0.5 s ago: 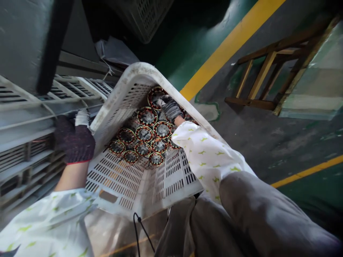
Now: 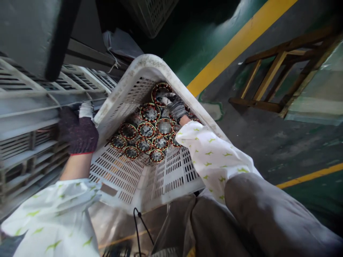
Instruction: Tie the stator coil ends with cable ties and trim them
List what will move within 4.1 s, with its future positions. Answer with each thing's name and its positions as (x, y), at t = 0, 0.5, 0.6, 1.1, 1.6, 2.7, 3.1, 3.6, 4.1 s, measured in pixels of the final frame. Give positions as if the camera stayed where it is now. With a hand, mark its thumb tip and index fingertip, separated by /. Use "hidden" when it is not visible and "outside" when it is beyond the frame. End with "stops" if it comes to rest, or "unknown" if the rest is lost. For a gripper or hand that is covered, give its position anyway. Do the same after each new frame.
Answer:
left hand: (87, 107)/(82, 109) (127, 144)/(120, 137) (167, 173)/(161, 162) outside unknown

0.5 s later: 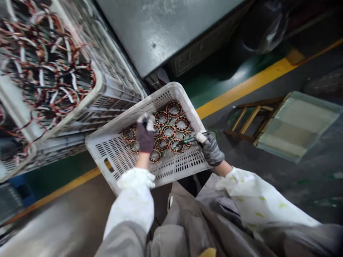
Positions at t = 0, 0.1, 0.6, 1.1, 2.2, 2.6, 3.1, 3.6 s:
green and black hand tool: hidden (194, 151) hidden hidden outside outside outside hidden
left hand: (148, 121)/(145, 116) (166, 147)/(163, 141) outside/(228, 238) outside/(298, 256) unknown

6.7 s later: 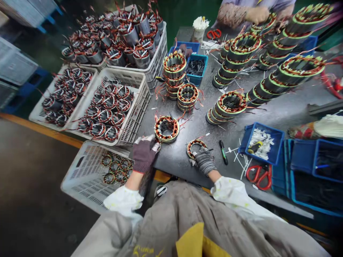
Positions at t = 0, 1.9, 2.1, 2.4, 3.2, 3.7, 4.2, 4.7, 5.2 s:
green and black hand tool: (223, 152) (223, 152) (223, 152) (223, 152) (210, 179) (205, 179) (211, 167) (206, 166) (206, 166)
copper-wound stator: (167, 128) (160, 117) stops
copper-wound stator: hidden (169, 130) (169, 130) (169, 130) (169, 130) (169, 130) (170, 129) (194, 119) (206, 122)
copper-wound stator: (232, 102) hidden hidden (208, 167) (208, 161) stops
left hand: (159, 145)/(155, 137) (166, 124)/(164, 122) (173, 133)/(169, 125) (171, 143)/(168, 140) (206, 178)/(210, 169) (214, 181)/(205, 180) (175, 140)/(167, 136) (196, 131)/(187, 125) (191, 135)/(188, 126)

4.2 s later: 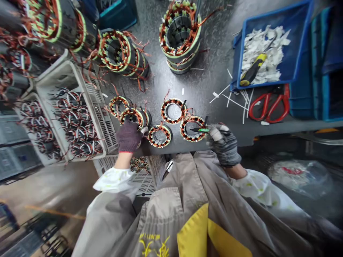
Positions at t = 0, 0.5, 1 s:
copper-wound stator: (132, 119) (148, 91) (156, 90)
left hand: (145, 128)/(136, 127) (161, 103)/(149, 102) (141, 123)/(133, 113)
right hand: (207, 129)/(209, 131) (196, 131)/(197, 131) (196, 132)/(196, 131)

